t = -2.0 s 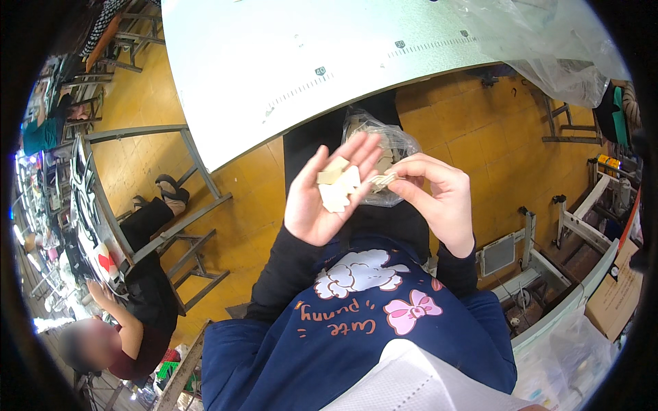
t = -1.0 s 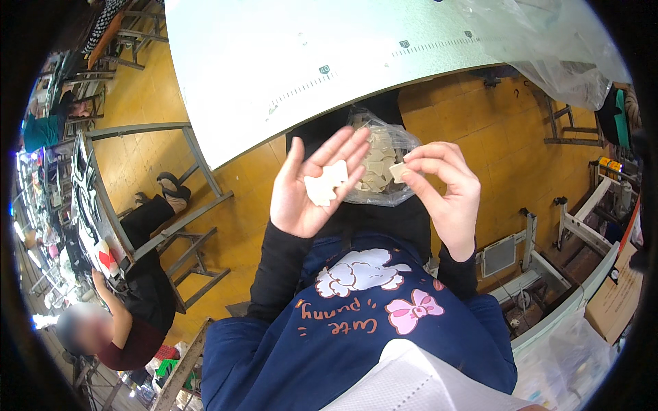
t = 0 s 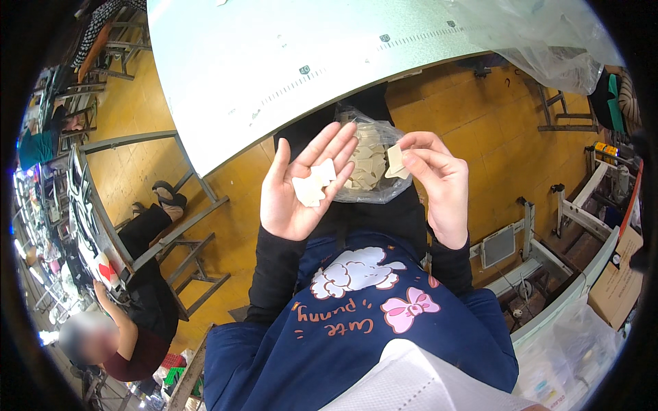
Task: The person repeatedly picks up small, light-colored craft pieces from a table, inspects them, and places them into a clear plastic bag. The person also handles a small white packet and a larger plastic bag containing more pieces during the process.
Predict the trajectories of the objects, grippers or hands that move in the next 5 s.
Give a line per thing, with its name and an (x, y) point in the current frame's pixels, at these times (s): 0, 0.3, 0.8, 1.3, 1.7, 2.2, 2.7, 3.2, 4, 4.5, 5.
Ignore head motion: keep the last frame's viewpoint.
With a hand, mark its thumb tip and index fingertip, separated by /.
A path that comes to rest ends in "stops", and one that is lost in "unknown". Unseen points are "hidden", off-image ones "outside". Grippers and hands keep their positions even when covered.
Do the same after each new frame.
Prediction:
handful of cream craft pieces: (314, 183) (283, 181) (291, 184) (346, 191) (336, 195) (351, 186) (348, 185) (345, 184) (339, 189) (342, 195) (375, 177)
cream craft piece: (396, 161) (422, 158) (385, 176) hidden hidden hidden hidden hidden hidden hidden hidden
left hand: (275, 139)/(332, 123) (244, 144)/(297, 119) (253, 144)/(307, 122) (302, 141)/(367, 130) (315, 142)/(366, 129) (323, 142)/(372, 133) (344, 156)/(364, 137) (334, 163)/(364, 135) (334, 207)/(335, 123) (342, 218)/(345, 141) (312, 205)/(292, 121)
right hand: (404, 159)/(396, 158) (432, 154)/(419, 152) (398, 175)/(390, 161) (368, 190)/(371, 164) (351, 199)/(351, 180) (365, 178)/(368, 168) (384, 165)/(386, 154) (365, 179)/(367, 163) (381, 179)/(380, 172) (352, 194)/(358, 184) (381, 181)/(388, 176)

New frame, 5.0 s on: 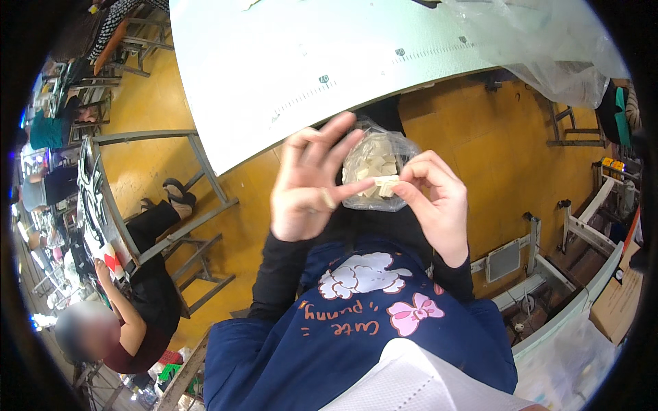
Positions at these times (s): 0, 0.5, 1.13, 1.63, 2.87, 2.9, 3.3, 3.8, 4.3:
cream craft piece: hidden (262, 41) (309, 81) (376, 157) (359, 180) (356, 182) (329, 189) (361, 197) (292, 174)
left hand: (324, 208)/(309, 127) (239, 15)/outside (293, 41)/(332, 26) (373, 125)/(408, 124) (344, 138)/(380, 125) (340, 139)/(376, 125) (308, 149)/(349, 132) (346, 153)/(386, 151) (270, 143)/(305, 121)
right hand: (391, 188)/(398, 184) (368, 47)/(366, 32) (384, 108)/(368, 65) (423, 101)/(405, 85) (398, 155)/(382, 133) (399, 155)/(383, 135) (384, 186)/(370, 159) (369, 185)/(357, 170) (391, 168)/(385, 150)

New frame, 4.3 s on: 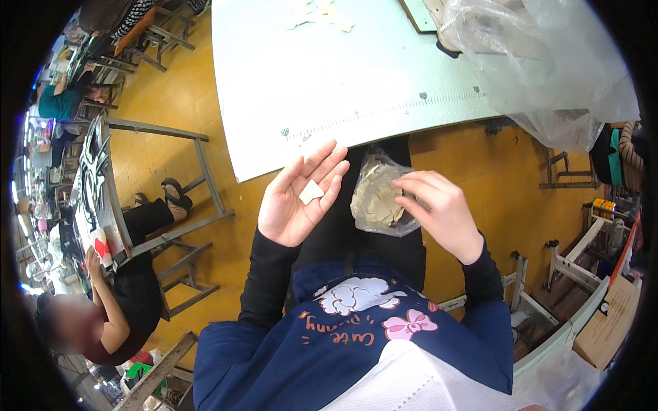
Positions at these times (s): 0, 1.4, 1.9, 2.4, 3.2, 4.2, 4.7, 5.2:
pile of cream craft pieces: (317, 14) (317, 14) hidden hidden (301, 21) (325, 103) (336, 73) (362, 151)
cream craft piece: (311, 192) (321, 206) (334, 208) (331, 205) hidden (346, 189) (344, 129) hidden
left hand: (294, 159)/(330, 145) (318, 175)/(339, 172) (325, 173)/(355, 167) (324, 171)/(354, 165) (330, 176)/(345, 178) (342, 154)/(378, 150) (329, 92)/(372, 90) (348, 124)/(381, 122)
right hand: (401, 197)/(399, 180) (377, 109)/(363, 84) (420, 160)/(408, 148) (408, 151)/(397, 129) (299, 41)/(292, 26) (333, 108)/(326, 93) (337, 83)/(332, 77) (386, 152)/(359, 126)

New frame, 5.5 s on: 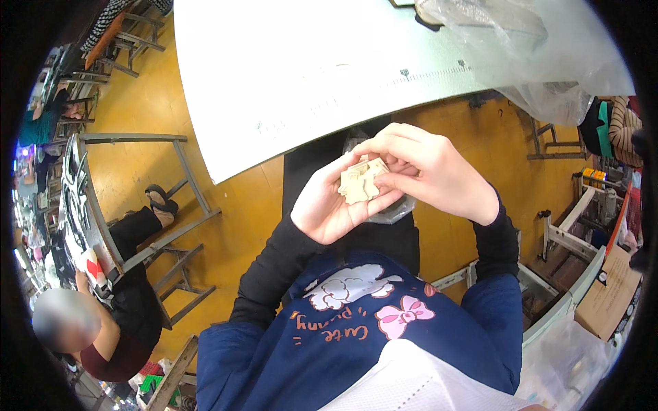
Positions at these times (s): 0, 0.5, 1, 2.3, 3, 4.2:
pile of cream craft pieces: (362, 180) (373, 199) (320, 188) (346, 196) (341, 201) hidden
left hand: (346, 147)/(384, 148) (369, 184)/(387, 171) (317, 169)/(339, 149) (329, 164)/(369, 149) (322, 175)/(354, 146) (290, 166)/(319, 146)
right hand: (386, 177)/(366, 151) (397, 183)/(392, 168) (394, 195)/(390, 177) (344, 209)/(347, 192) (349, 207)/(354, 185) (324, 146)/(307, 123)

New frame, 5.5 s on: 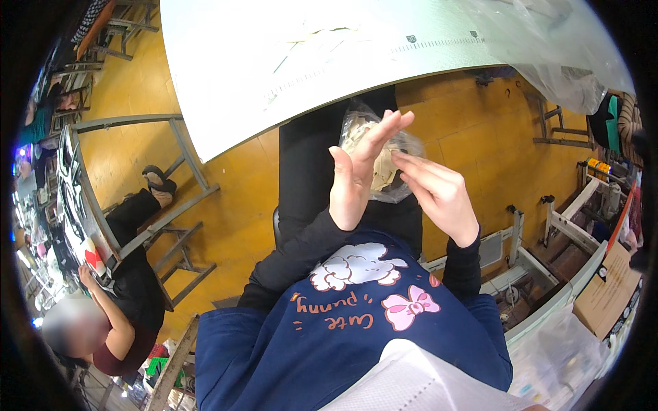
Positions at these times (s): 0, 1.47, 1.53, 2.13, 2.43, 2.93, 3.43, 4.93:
small clear plastic bag of craft pieces: (380, 159) (380, 159) (380, 159) (371, 156) (365, 153) (365, 155) (371, 167) (364, 176)
left hand: (325, 150)/(398, 116) (322, 157)/(339, 148) (339, 167)/(351, 158) (331, 180)/(343, 131) (330, 179)/(340, 121) (329, 170)/(345, 127) (341, 183)/(356, 151) (323, 98)/(307, 49)
right hand: (408, 176)/(397, 161) (426, 144)/(432, 129) (434, 153)/(441, 140) (401, 175)/(389, 159) (395, 167)/(387, 143) (398, 166)/(389, 139) (339, 80)/(329, 41) (372, 96)/(349, 66)

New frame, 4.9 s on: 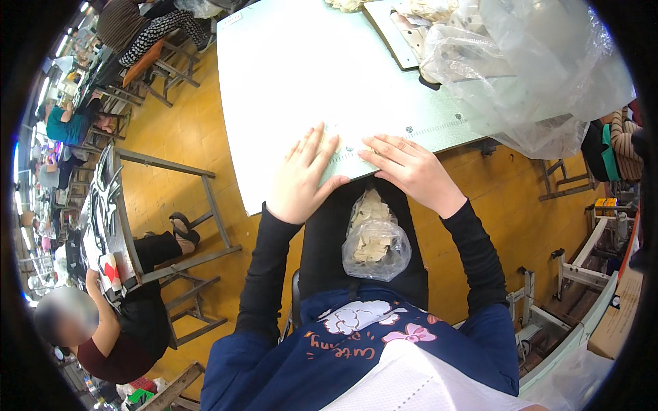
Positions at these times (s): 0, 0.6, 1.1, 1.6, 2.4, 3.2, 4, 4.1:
paper label with handwriting: hidden hidden hidden hidden outside (377, 20) (358, 52) (359, 52)
bunch of cream craft pieces: hidden hidden (339, 189) (327, 181) hidden (317, 87) hidden hidden
left hand: (344, 175)/(333, 135) (338, 191)/(337, 163) (327, 192)/(333, 183) (319, 183)/(324, 174) (328, 67)/(341, 64) (323, 62)/(323, 69) (342, 67)/(347, 72) (341, 65)/(345, 70)
right hand: (381, 175)/(364, 151) (386, 174)/(375, 161) (399, 174)/(387, 167) (400, 168)/(392, 162) (340, 93)/(320, 80) (401, 35)/(396, 31) (384, 45)/(380, 17) (381, 47)/(377, 19)

